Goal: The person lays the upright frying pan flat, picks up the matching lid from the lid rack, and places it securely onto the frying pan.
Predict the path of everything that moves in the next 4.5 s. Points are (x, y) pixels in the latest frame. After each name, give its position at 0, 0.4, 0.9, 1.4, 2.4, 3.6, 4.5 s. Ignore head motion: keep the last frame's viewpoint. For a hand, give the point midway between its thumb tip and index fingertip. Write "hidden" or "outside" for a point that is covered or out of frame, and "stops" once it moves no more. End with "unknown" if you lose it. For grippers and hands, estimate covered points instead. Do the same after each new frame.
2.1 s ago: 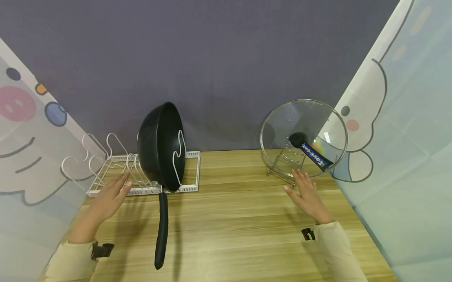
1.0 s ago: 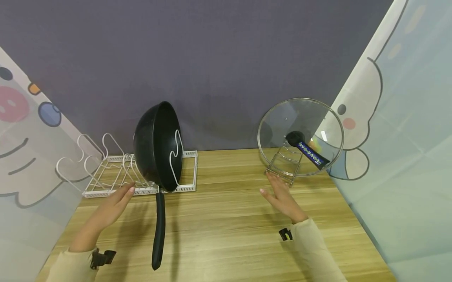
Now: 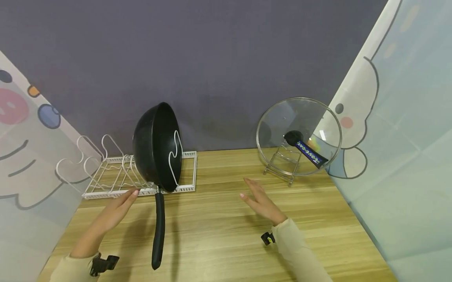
left hand: (129, 193) (132, 195) (139, 197) (144, 201) (150, 203) (160, 208) (164, 213)
right hand: (243, 189) (233, 192) (223, 194) (214, 196) (199, 196) unknown

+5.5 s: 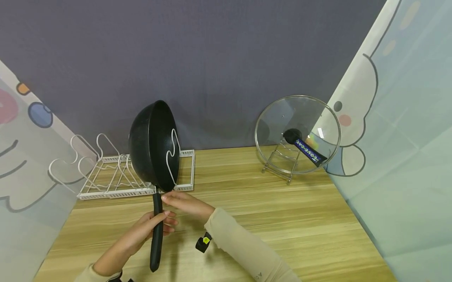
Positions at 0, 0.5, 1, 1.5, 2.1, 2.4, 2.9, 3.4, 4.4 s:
right hand: (156, 204) (151, 211) (142, 211) (142, 209) (142, 208) (142, 210) (141, 211) (141, 213) (144, 214)

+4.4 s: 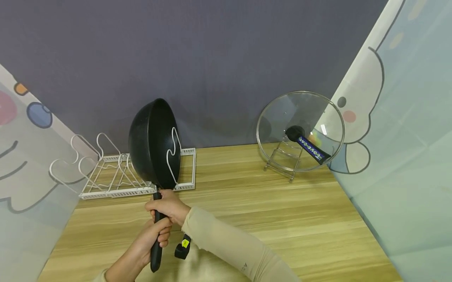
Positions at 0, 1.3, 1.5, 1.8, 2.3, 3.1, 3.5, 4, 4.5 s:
black frying pan: (154, 146) (154, 147) (154, 146) (153, 145) (152, 141) (148, 134) (146, 131) (144, 128) (141, 123)
right hand: (145, 214) (144, 213) (143, 214) (144, 214) (142, 214) (140, 211) stops

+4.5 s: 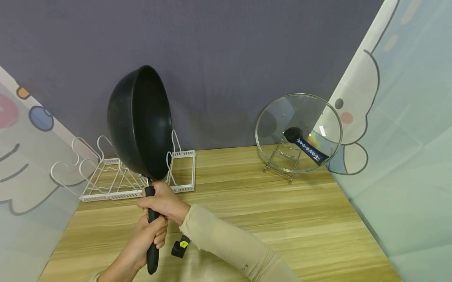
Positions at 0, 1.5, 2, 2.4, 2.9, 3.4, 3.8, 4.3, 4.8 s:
black frying pan: (141, 125) (136, 116) (134, 111) (134, 108) (136, 105) (138, 105) (142, 105) (150, 109) (153, 113)
left hand: (159, 229) (158, 226) (159, 224) (157, 222) (159, 222) (161, 220) (165, 221) (170, 223) (172, 228)
right hand: (137, 210) (137, 205) (136, 202) (136, 200) (137, 198) (139, 198) (144, 198) (149, 200) (152, 203)

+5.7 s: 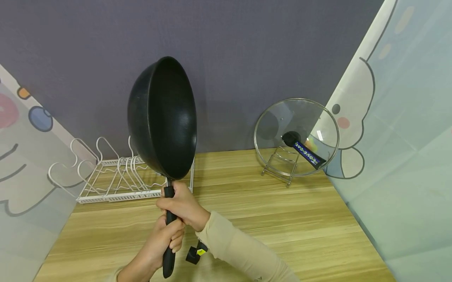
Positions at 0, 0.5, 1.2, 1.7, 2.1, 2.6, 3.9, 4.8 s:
black frying pan: (163, 120) (169, 122) (179, 126) (181, 128) (184, 128) (189, 130) (198, 133) (200, 134)
left hand: (176, 233) (182, 233) (189, 235) (193, 235) (195, 235) (199, 233) (205, 231) (206, 234)
right hand: (157, 207) (160, 207) (170, 209) (173, 210) (176, 209) (181, 209) (188, 207) (190, 207)

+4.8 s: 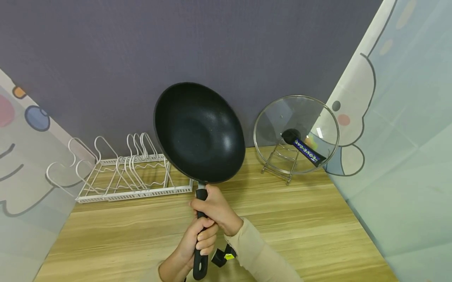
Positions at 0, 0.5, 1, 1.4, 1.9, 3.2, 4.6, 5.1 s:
black frying pan: (199, 133) (202, 135) (205, 137) (205, 138) (208, 140) (210, 143) (213, 145) (215, 146)
left hand: (205, 234) (207, 235) (210, 237) (211, 238) (214, 237) (213, 238) (208, 238) (208, 236)
right hand: (190, 207) (194, 207) (198, 209) (202, 210) (205, 211) (202, 211) stops

